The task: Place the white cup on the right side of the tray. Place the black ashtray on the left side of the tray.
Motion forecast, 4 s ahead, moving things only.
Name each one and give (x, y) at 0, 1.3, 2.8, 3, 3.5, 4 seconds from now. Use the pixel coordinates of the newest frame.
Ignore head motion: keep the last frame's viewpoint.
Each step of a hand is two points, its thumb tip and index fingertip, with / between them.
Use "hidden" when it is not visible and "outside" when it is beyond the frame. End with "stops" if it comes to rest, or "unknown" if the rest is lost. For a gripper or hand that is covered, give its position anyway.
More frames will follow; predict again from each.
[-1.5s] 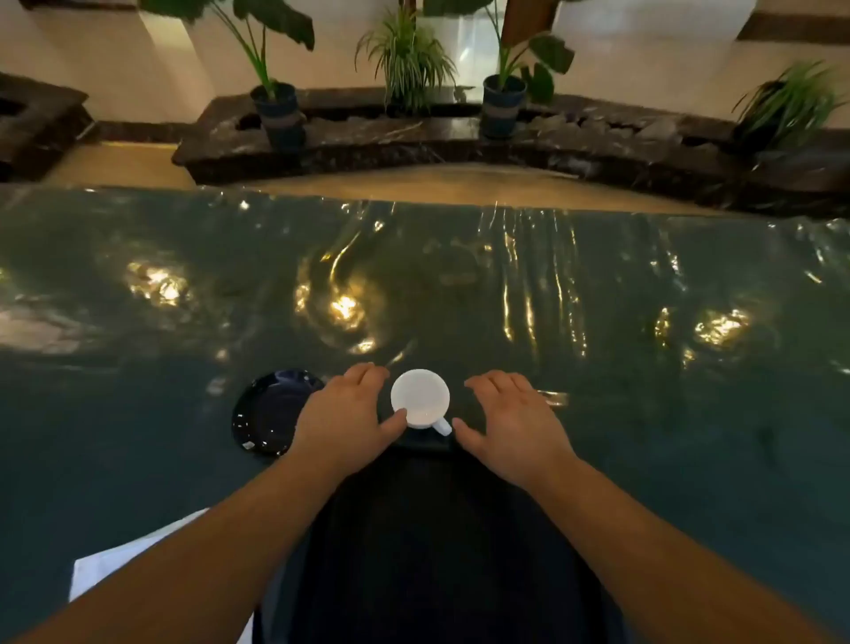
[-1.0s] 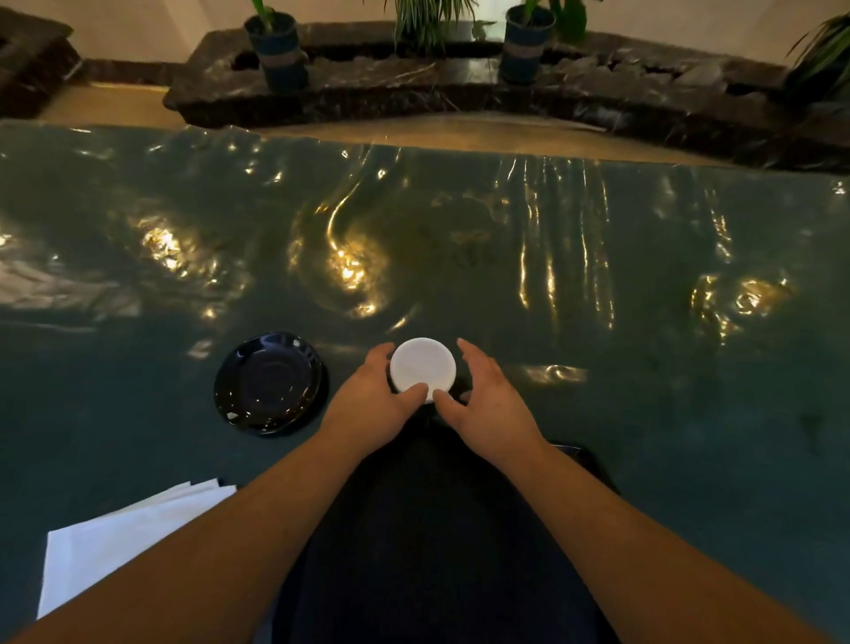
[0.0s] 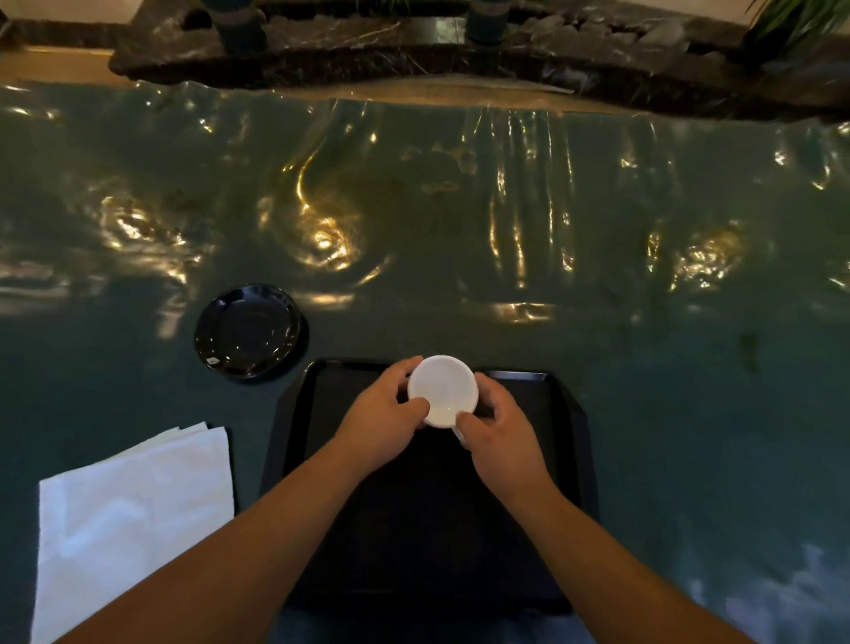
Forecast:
white cup: (442, 390) (507, 395) (519, 399) stops
black ashtray: (248, 331) (248, 331) (242, 335) (262, 338) (365, 429) (374, 428)
left hand: (423, 408)/(422, 360) (479, 403)/(483, 379) (209, 355)/(214, 333) (225, 362)/(218, 337) (328, 432)/(323, 399) (368, 471)/(334, 401)
right hand: (458, 416)/(466, 376) (498, 443)/(493, 423) (264, 333)/(275, 308) (296, 333)/(299, 308) (398, 447)/(413, 398) (389, 480)/(400, 414)

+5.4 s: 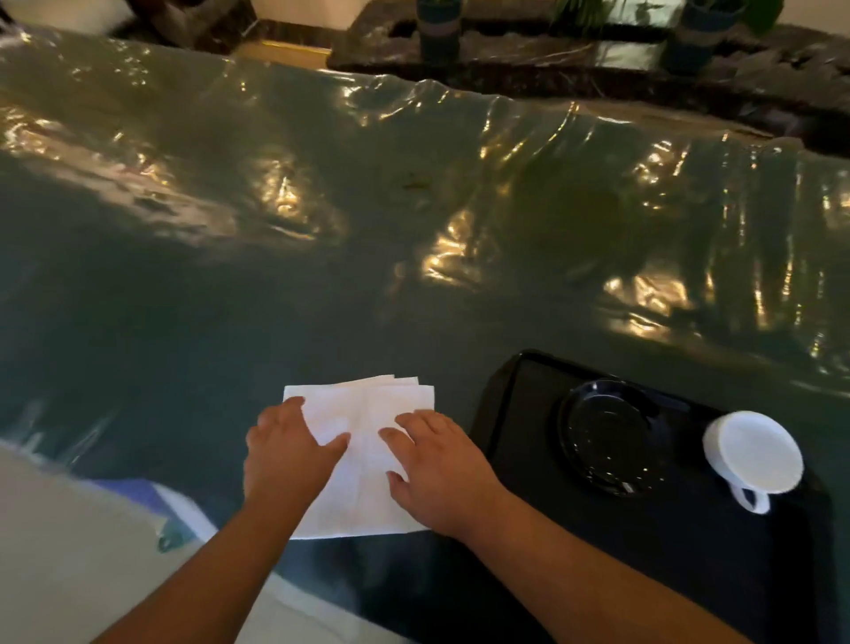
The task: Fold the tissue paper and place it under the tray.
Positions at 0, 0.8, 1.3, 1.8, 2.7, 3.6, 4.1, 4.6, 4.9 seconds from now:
white tissue paper: (361, 458) (357, 448) (481, 379) (629, 416) (635, 388) (621, 480) (598, 556) (588, 548) (595, 547)
left hand: (348, 434)/(300, 406) (345, 431)/(353, 408) (463, 358)/(452, 347) (559, 366)/(557, 388) (583, 362)/(580, 331) (580, 450)/(568, 390) (553, 526)/(554, 464) (568, 577)/(569, 525) (565, 572)/(568, 520)
right hand: (390, 467)/(386, 426) (390, 461)/(401, 404) (508, 402)/(507, 383) (702, 376)/(651, 365) (740, 380)/(736, 344) (711, 486)/(717, 450) (677, 576)/(697, 532) (645, 606)/(630, 548) (647, 605)/(632, 549)

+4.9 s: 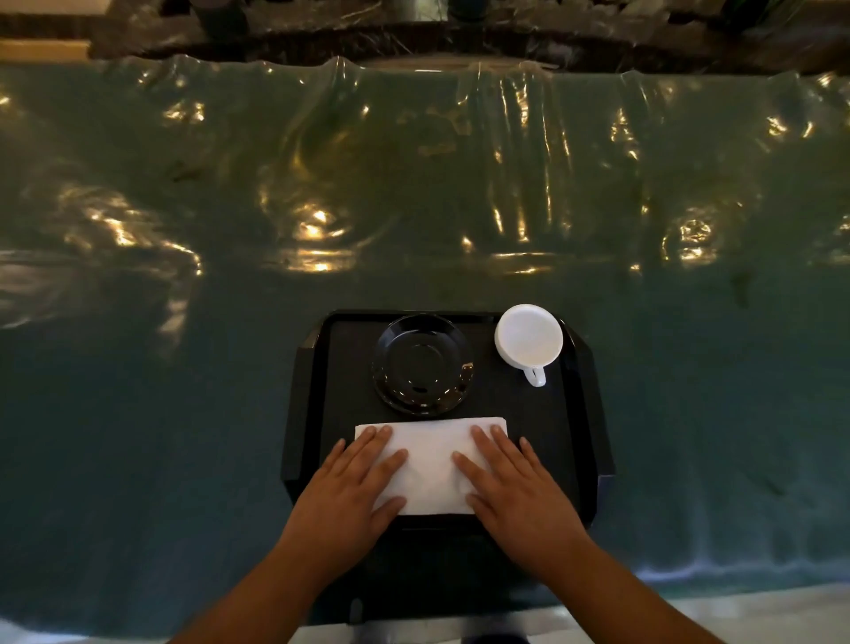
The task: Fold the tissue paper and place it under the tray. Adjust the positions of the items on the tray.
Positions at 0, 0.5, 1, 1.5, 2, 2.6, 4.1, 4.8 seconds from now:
white cup: (529, 337) (529, 337) (529, 337) (529, 337) (530, 335) (507, 326) stops
black ashtray: (422, 364) (422, 364) (426, 348) (437, 334) stops
white tissue paper: (430, 466) (430, 466) (430, 466) (430, 466) (430, 466) (430, 466) (447, 440) (446, 430)
left hand: (400, 500)/(401, 453) (392, 421)/(374, 383) (405, 401)/(385, 364) (446, 382)/(419, 335) (521, 360)/(517, 346) (497, 356)/(493, 319) (415, 469)/(407, 442) (410, 457)/(397, 432)
right hand: (472, 496)/(458, 455) (463, 433)/(462, 389) (450, 415)/(445, 397) (502, 372)/(503, 335) (538, 357)/(547, 320) (516, 346)/(534, 304) (490, 469)/(479, 431) (486, 461)/(475, 423)

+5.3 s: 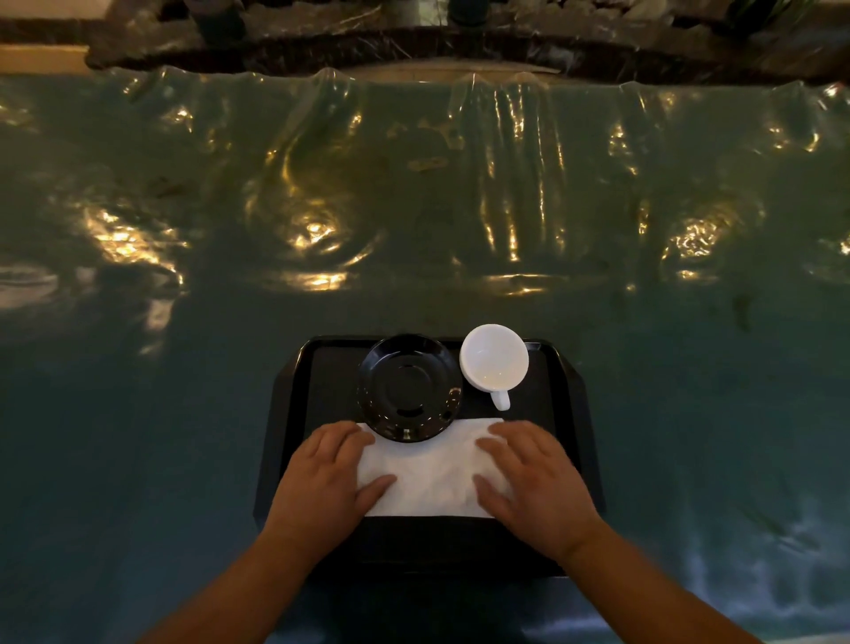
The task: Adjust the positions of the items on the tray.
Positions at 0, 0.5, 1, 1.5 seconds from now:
left hand: (389, 475)/(365, 443) (380, 443)/(360, 403) (376, 450)/(354, 419) (379, 493)/(375, 460)
right hand: (478, 473)/(481, 438) (489, 382)/(516, 343) (498, 411)/(515, 382) (456, 495)/(447, 450)

